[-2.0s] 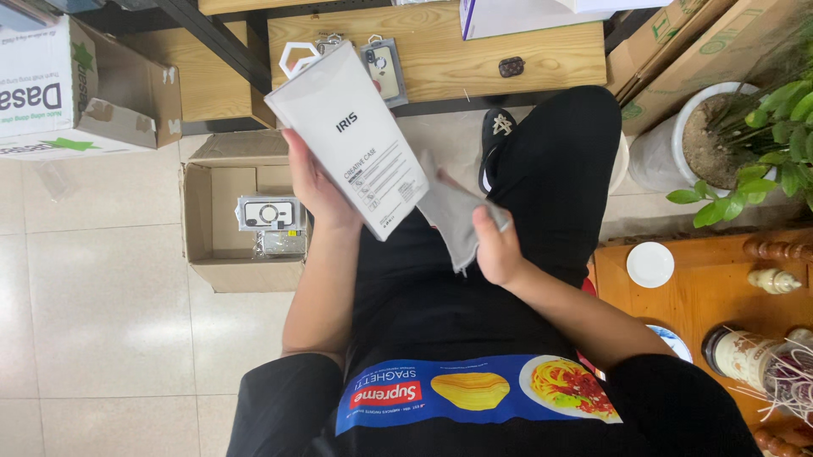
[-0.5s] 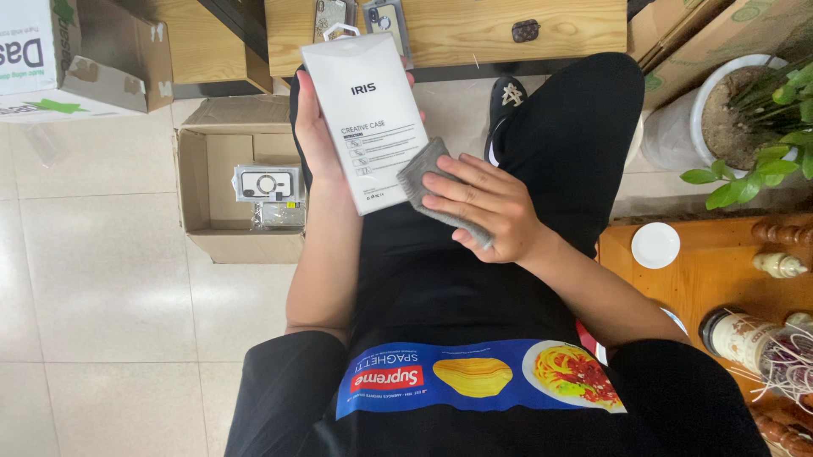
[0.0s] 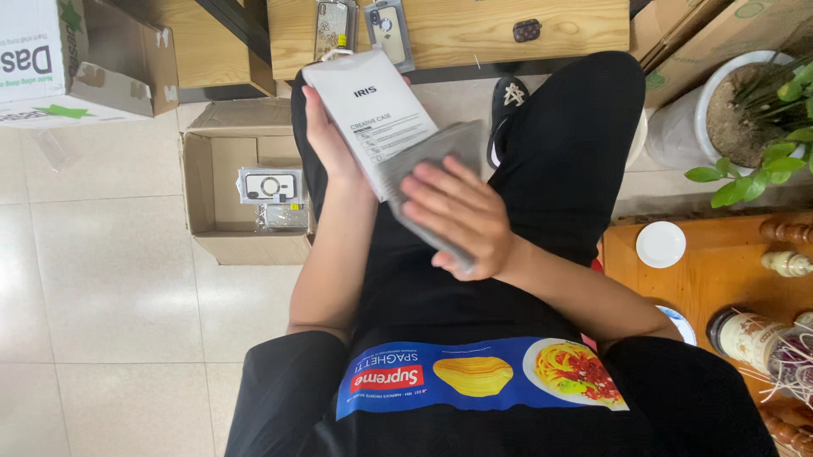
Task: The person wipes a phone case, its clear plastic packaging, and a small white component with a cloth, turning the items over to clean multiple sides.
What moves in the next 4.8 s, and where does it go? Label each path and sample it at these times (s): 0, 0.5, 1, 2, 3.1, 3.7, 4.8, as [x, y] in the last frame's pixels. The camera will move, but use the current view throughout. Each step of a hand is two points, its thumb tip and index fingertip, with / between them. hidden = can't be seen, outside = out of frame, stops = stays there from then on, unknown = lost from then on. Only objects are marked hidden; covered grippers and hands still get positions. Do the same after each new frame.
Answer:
white IRIS phone case package: [372, 121] [371, 128] [377, 132] [416, 131] [444, 139] [428, 123] outside
gray cleaning cloth: [434, 184] [459, 186] [467, 186] [405, 196] [529, 172] [515, 146] outside
white plastic hang tab: [337, 56] [337, 54] [333, 34] [401, 50] hidden [430, 109] outside
left hand: [308, 94]/[370, 67] [302, 92]/[377, 67] [300, 106]/[370, 52] [354, 104]/[429, 88] [470, 197]/[429, 97] [466, 163]/[430, 95] outside
right hand: [440, 274]/[406, 212] [480, 220]/[450, 191] [457, 201]/[446, 160] [398, 276]/[369, 224] [514, 178]/[472, 126] [488, 149]/[444, 101] outside

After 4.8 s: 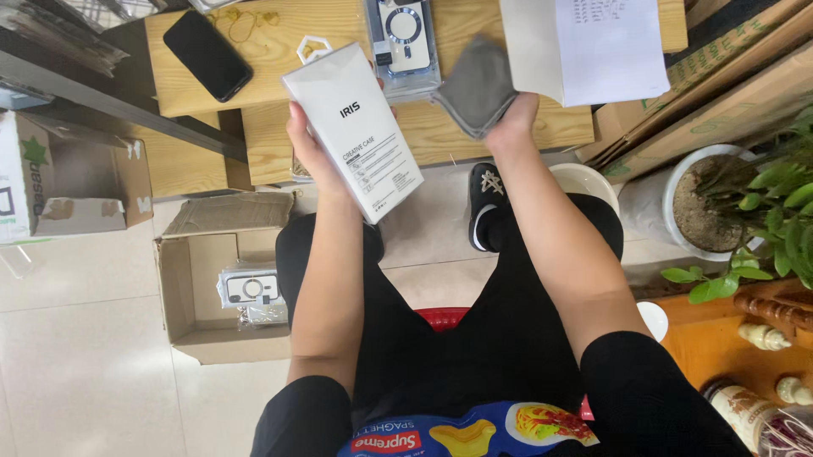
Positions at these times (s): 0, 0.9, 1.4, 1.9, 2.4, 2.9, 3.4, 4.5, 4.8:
white IRIS phone case package: [354, 133] [381, 125] [396, 138] [404, 156] [413, 156] [419, 144] [428, 129] [439, 115] [437, 114]
gray cleaning cloth: [478, 86] [474, 23] stops
white plastic hang tab: [314, 51] [362, 37] [397, 51] [434, 79] [439, 84] [439, 84] [442, 94] [436, 105] [441, 104]
left hand: [294, 111]/[354, 72] [326, 87]/[394, 62] [359, 86]/[401, 84] [406, 98]/[423, 119] [396, 122]/[435, 77] [421, 159]/[426, 80] [439, 171]/[431, 90] [446, 184]/[431, 101] [450, 181]/[438, 107]
right hand: [525, 62]/[497, 49] [515, 61]/[509, 66] [447, 86]/[453, 65] [445, 105]/[440, 94] [472, 86]/[485, 77] [461, 105]/[456, 81] [453, 128]/[468, 88] [449, 146]/[457, 101] [455, 151]/[462, 94]

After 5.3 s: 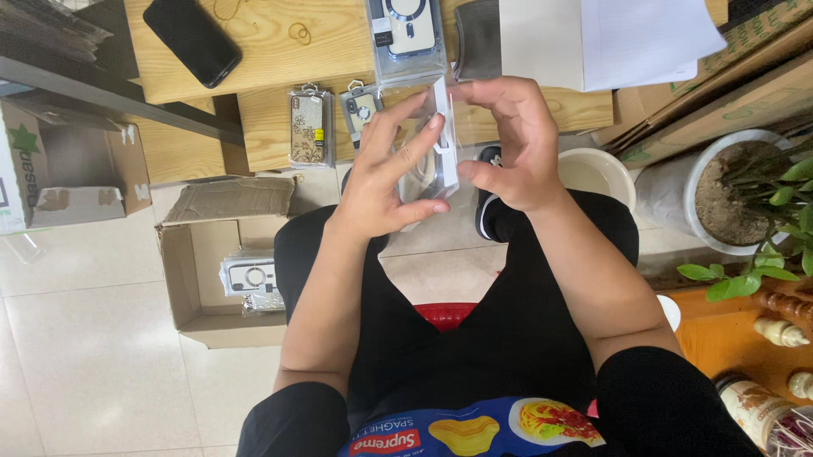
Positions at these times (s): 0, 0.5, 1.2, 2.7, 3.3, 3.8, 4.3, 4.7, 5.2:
white IRIS phone case package: [428, 150] [418, 156] [328, 64] [321, 54] stops
gray cleaning cloth: [479, 38] [479, 38] [479, 38] [479, 38] [486, 60] [451, 138] [455, 153] [472, 144] [492, 130]
white plastic hang tab: [443, 133] [461, 127] [505, 98] [403, 74] [394, 74] [425, 106] [442, 112] [421, 92] [463, 119]
left hand: [446, 212]/[442, 130] [413, 208]/[407, 105] [292, 69]/[288, 55] [407, 101]/[407, 80] [400, 99]/[394, 81] [425, 139]/[428, 110] [450, 147]/[451, 113] [419, 116]/[424, 90] [470, 154]/[467, 122]
right hand: [457, 173]/[477, 98] [478, 163]/[499, 88] [544, 107]/[496, 76] [489, 96]/[482, 99] [538, 49]/[538, 44] [486, 119]/[497, 99] [450, 135]/[452, 130] [463, 110]/[469, 118] [484, 93]/[489, 92]

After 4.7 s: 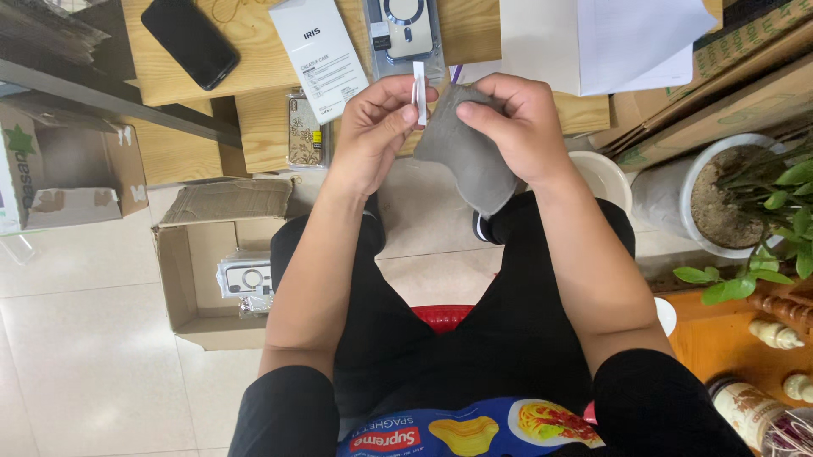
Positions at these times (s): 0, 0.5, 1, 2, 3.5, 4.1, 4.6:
gray cleaning cloth: [470, 146] [489, 133] [494, 137] [494, 131] [495, 130] [479, 145] [485, 144]
white plastic hang tab: [419, 94] [461, 121] [465, 145] [464, 133] [464, 124] [441, 110] [452, 115]
left hand: [417, 118]/[422, 92] [468, 156]/[465, 124] [469, 170]/[469, 148] [467, 161]/[468, 134] [472, 152]/[465, 122] [450, 140]/[436, 108] [462, 143]/[449, 111]
right hand: [462, 112]/[467, 120] [482, 95]/[487, 94] [467, 122]/[480, 126] [476, 92]/[473, 97] [476, 100]/[488, 101] [446, 132]/[454, 133] [453, 119]/[464, 116]

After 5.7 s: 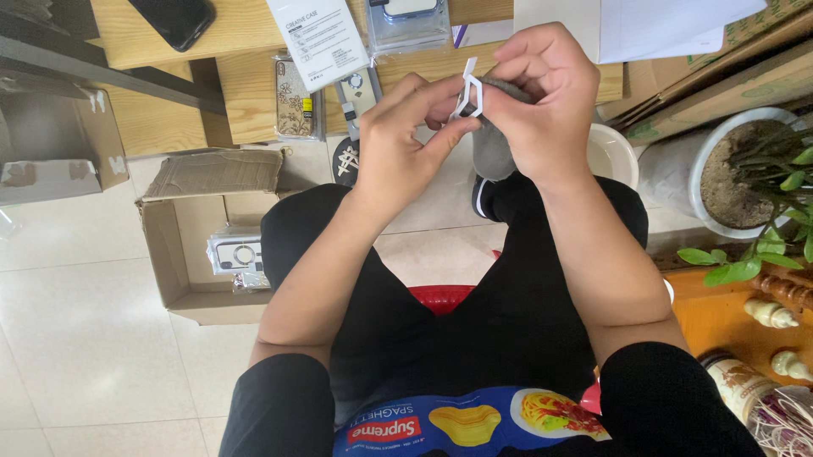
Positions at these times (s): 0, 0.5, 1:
right hand: [473, 88]/[501, 67] [462, 93]/[494, 53] [461, 98]/[485, 41]

